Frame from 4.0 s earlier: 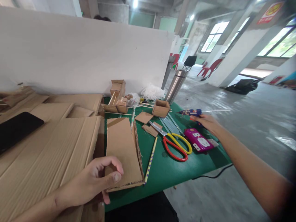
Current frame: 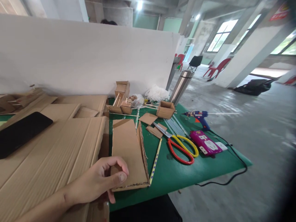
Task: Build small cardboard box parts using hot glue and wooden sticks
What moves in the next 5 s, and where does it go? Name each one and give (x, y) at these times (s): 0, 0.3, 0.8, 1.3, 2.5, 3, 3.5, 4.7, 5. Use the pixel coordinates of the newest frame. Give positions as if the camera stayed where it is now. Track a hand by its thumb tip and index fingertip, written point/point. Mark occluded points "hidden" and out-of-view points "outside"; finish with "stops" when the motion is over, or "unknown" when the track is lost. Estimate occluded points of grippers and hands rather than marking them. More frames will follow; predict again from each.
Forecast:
left hand: (130, 173)/(125, 178) (130, 173)/(125, 177) (130, 173)/(125, 178) (130, 174)/(126, 178) (130, 174)/(125, 178) (131, 174)/(125, 178) (131, 173)/(125, 178) (130, 175)/(131, 167) (130, 175)/(131, 166)

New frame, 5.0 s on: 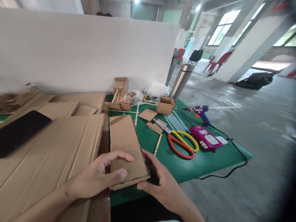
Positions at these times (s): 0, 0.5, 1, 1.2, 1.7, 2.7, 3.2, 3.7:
long cardboard box: (127, 149) (127, 149) (127, 149) (127, 149) (127, 149) (127, 150) (125, 149) (118, 144)
left hand: (129, 171)/(131, 162) (129, 170)/(131, 162) (129, 171)/(131, 162) (130, 171)/(131, 162) (130, 173)/(132, 163) (129, 178)/(133, 168) (124, 182)/(130, 172) (115, 184)/(125, 173)
right hand: (137, 184)/(138, 150) (137, 184)/(138, 150) (137, 183)/(139, 150) (137, 183)/(138, 150) (137, 183)/(139, 150) (138, 143)/(140, 140) (139, 135)/(139, 139) (132, 131)/(133, 133)

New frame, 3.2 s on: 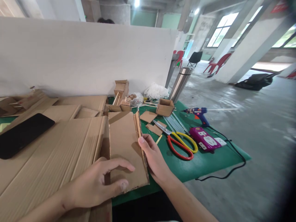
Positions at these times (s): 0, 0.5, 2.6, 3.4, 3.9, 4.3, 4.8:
long cardboard box: (126, 150) (119, 145) (135, 127) (138, 130) (138, 129) (135, 126) (133, 126)
left hand: (125, 181)/(131, 172) (117, 183)/(126, 173) (115, 130)/(116, 128) (113, 135)/(115, 137) (110, 128)/(114, 128) unknown
right hand: (139, 137)/(140, 140) (133, 133)/(134, 135) (130, 132)/(130, 116) (135, 135)/(132, 118) (136, 134)/(131, 118) (131, 133)/(127, 116) (130, 133)/(125, 116)

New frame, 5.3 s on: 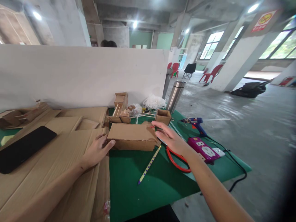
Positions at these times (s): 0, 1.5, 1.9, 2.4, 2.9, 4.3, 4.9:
left hand: (114, 140)/(116, 139) (113, 139)/(113, 145) (115, 144)/(114, 137) (113, 142)/(114, 137) (108, 136)/(107, 142) (107, 136)/(107, 141) (106, 136)/(107, 140)
right hand: (154, 131)/(150, 123) (156, 139)/(152, 128) (156, 139)/(151, 129) (158, 137)/(152, 127) (157, 138)/(153, 128) stops

